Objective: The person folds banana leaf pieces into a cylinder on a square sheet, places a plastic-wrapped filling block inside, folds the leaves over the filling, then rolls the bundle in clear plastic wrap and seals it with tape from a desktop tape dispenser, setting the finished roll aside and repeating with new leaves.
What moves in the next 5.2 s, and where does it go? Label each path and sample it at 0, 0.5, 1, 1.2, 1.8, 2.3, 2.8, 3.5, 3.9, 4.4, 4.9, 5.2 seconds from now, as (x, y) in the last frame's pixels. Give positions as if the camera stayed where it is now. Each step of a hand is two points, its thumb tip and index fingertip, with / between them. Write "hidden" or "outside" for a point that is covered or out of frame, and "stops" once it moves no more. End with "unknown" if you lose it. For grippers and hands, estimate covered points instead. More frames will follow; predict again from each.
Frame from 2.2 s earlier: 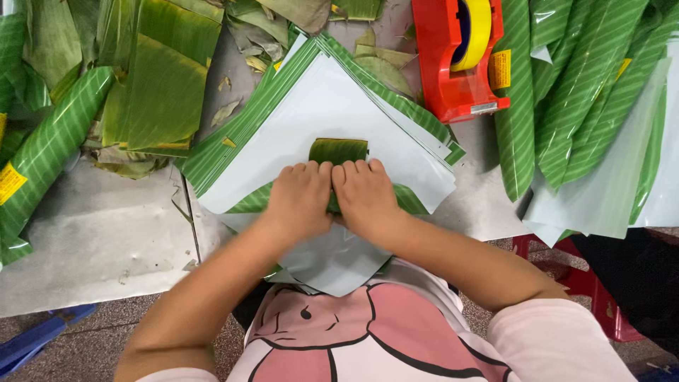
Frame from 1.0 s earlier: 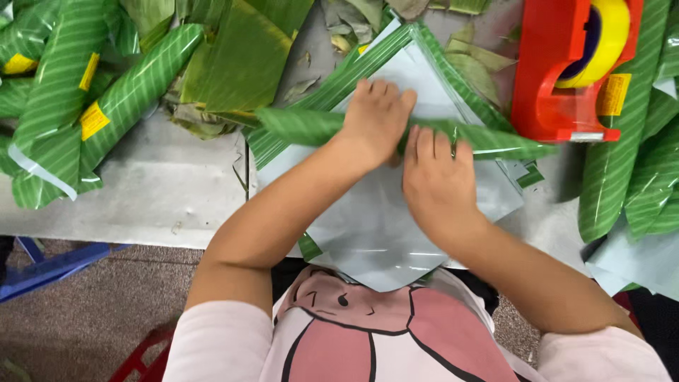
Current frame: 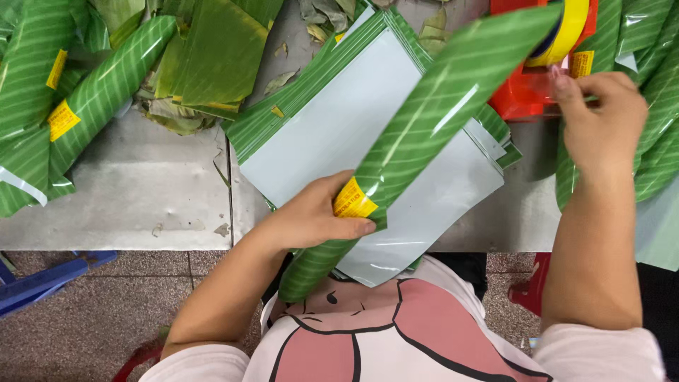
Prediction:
green striped wrapper sheet: (408, 154) (387, 168) (379, 169) (338, 165) outside stops
green striped wrapper sheet: (339, 133) (339, 133) (339, 133) (339, 133) (350, 143) (366, 138) (363, 155) (367, 128) (367, 119) (366, 131) (371, 137) (372, 129)
banana leaf pieces: hidden hidden hidden hidden (211, 28) (216, 35) outside (360, 196) (360, 171) (362, 198) (362, 180) (362, 156)
plastic-wrapped filling block: hidden hidden hidden hidden hidden hidden hidden hidden hidden (406, 24) (369, 218) hidden
left hand: (370, 229)/(378, 185) (372, 214)/(378, 171) (357, 217)/(368, 171) (298, 167)/(339, 187) (317, 262)/(332, 240) (344, 247)/(346, 243) (351, 239)/(334, 230) (342, 241)/(365, 219) (344, 228)/(359, 205) (345, 243)/(362, 228) (354, 245)/(361, 233) (367, 189)/(358, 175)
right hand: (565, 89)/(572, 94) (534, 153)/(542, 160) (374, 222)/(379, 210) (347, 208)/(354, 205) (337, 147)/(339, 130) (216, 73)/(205, 33) (309, 8)/outside (431, 79)/(430, 49) outside (402, 73)/(402, 17) (381, 246)/(366, 200) (376, 224)/(382, 187)

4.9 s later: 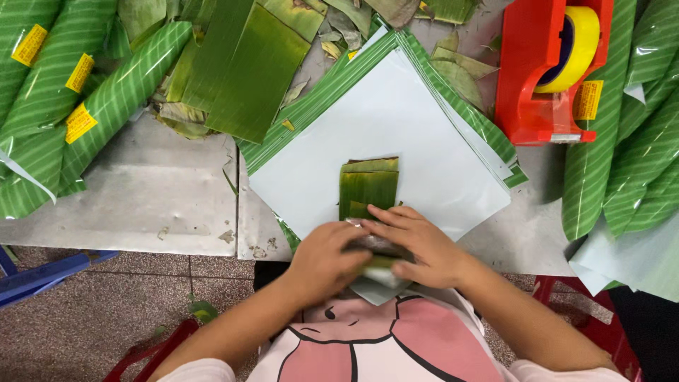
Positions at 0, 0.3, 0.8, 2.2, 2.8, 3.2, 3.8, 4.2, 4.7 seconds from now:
green striped wrapper sheet: (380, 159) (380, 151) (378, 151) (385, 143) (442, 266) (381, 185) (387, 175) (375, 194) outside
banana leaf pieces: (369, 202) (370, 177) (369, 174) hidden hidden hidden hidden hidden hidden
left hand: (357, 265)/(365, 253) (372, 209)/(364, 194) (368, 217)/(370, 199) (368, 165)/(375, 122) (356, 271)/(365, 213) (362, 236)/(370, 211) (375, 229)/(378, 186) (350, 195)/(383, 206) (109, 54)/outside
right hand: (384, 267)/(371, 221) (380, 244)/(387, 207) (377, 235)/(385, 198) (391, 171)/(395, 136) (533, 140)/(532, 141) (583, 132)/(583, 139) (516, 200)/(517, 195) (381, 231)/(377, 220) (342, 205)/(346, 203)

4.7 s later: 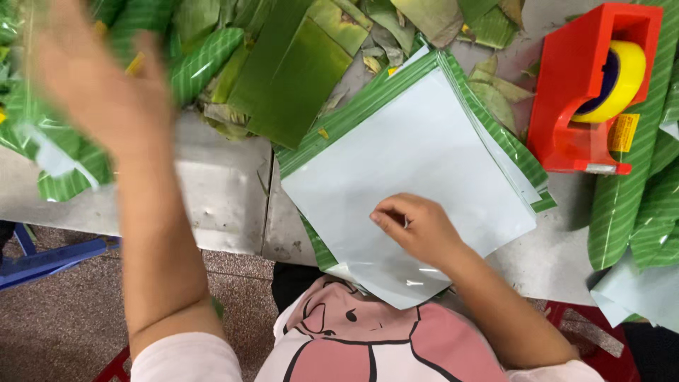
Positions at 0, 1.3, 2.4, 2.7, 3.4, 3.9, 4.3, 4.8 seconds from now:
green striped wrapper sheet: (48, 111) (60, 39) hidden hidden hidden hidden hidden hidden
green striped wrapper sheet: (403, 175) (403, 175) (403, 175) (403, 175) (403, 175) (425, 200) (429, 212) (424, 204)
banana leaf pieces: (297, 74) (371, 147) (404, 222) (399, 228) (401, 219) (404, 216) (405, 210) (413, 172)
plastic-wrapped filling block: hidden hidden hidden hidden (549, 48) (393, 249) (384, 243) hidden
left hand: (172, 58)/outside (353, 181)/(343, 158) (371, 297)/(384, 268) (363, 301)/(396, 268) (363, 286)/(398, 270) (362, 281)/(358, 270) (370, 286)/(377, 278) (402, 222)/(399, 178)
right hand: (375, 217)/(377, 215) (431, 215)/(399, 179) (410, 225)/(411, 205) (427, 235)/(436, 233) (520, 102)/(554, 40) (419, 309)/(401, 242) (416, 268)/(398, 238) (413, 243)/(434, 207)

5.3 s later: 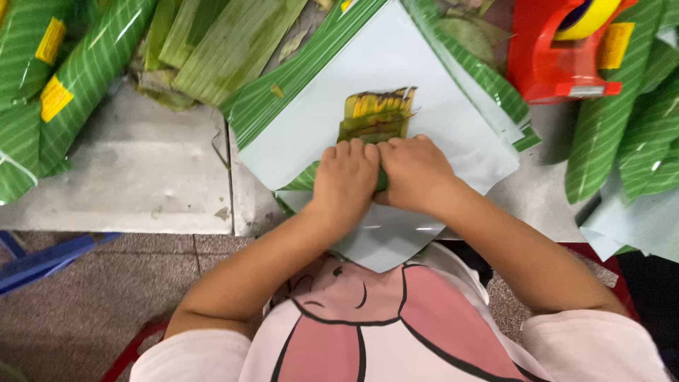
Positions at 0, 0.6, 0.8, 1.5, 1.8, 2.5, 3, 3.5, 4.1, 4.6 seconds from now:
green striped wrapper sheet: (380, 149) (380, 143) (382, 126) (448, 241) (397, 134) (387, 144) (440, 134) hidden hidden hidden
banana leaf pieces: (377, 119) (382, 99) (399, 93) hidden hidden hidden hidden hidden hidden hidden
banana leaf pieces: (236, 48) (236, 48) (236, 48) (236, 48) (236, 48) (236, 48) (236, 48) outside outside (382, 166)
left hand: (368, 182)/(364, 158) (370, 149)/(366, 119) (367, 134)/(368, 107) (375, 204)/(390, 167) (361, 217)/(359, 174) (375, 197)/(371, 149) (404, 176)/(411, 140) (260, 42)/outside (241, 23)/outside (358, 251)/(361, 224)
right hand: (380, 204)/(385, 171) (380, 168)/(389, 129) (387, 142)/(391, 101) (420, 188)/(428, 193) (595, 63)/(600, 65) (447, 201)/(446, 201) (438, 181)/(433, 163) (623, 136)/(650, 118) (381, 176)/(378, 158) (394, 178)/(392, 157)

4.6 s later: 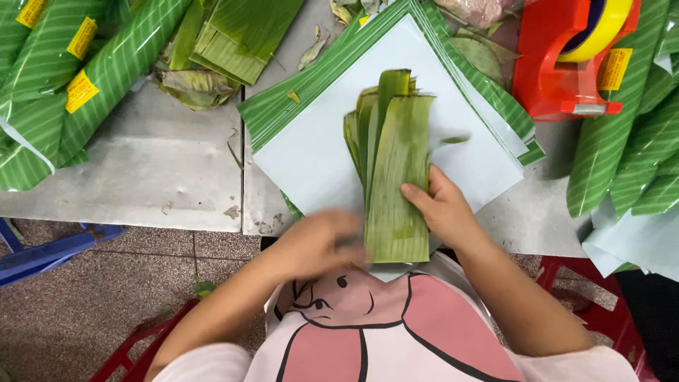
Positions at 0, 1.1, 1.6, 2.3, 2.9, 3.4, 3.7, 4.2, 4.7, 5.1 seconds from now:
green striped wrapper sheet: (387, 149) (389, 152) (386, 147) (386, 147) (387, 146) (386, 161) (385, 159) (396, 137) (410, 138) (454, 244)
banana leaf pieces: (395, 170) (399, 157) (386, 184) (384, 189) (394, 117) (393, 119) (391, 114) (401, 101) hidden hidden
plastic-wrapped filling block: (472, 11) (472, 11) (472, 11) (410, 143) hidden hidden hidden hidden hidden hidden
left hand: (365, 255)/(369, 229) (376, 257)/(371, 233) (360, 237)/(387, 221) (358, 242)/(379, 231) (385, 156)/(381, 144) (376, 180)/(375, 157) (381, 161)/(381, 136) (380, 148)/(387, 118) (391, 128)/(402, 113) (387, 217)/(402, 178)
right hand: (402, 186)/(400, 166) (406, 182)/(415, 158) (407, 194)/(423, 176) (403, 160)/(429, 121) (392, 206)/(402, 169) (391, 192)/(397, 160) (390, 189)/(398, 153) (404, 156)/(411, 122) (408, 157)/(424, 143) (543, 134)/(537, 137)

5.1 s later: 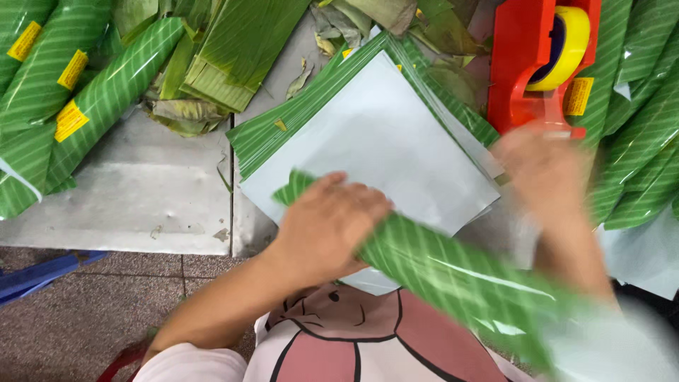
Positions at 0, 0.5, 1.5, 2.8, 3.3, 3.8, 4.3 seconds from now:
green striped wrapper sheet: (435, 265) (375, 157) (399, 182) hidden hidden hidden hidden
banana leaf pieces: (244, 51) (244, 51) (244, 51) (239, 34) (256, 21) (357, 167) (390, 191)
left hand: (372, 240)/(385, 203) (356, 213)/(366, 182) (379, 230)/(381, 174) (259, 71)/(214, 27) (252, 50)/(247, 36) (364, 205)/(343, 155) (361, 210)/(358, 192)
right hand: (514, 158)/(510, 159) (574, 134)/(577, 142) (389, 229)/(410, 234) (288, 120)/(284, 109) (366, 181)/(360, 174) (368, 194)/(363, 171) (388, 220)/(389, 193)

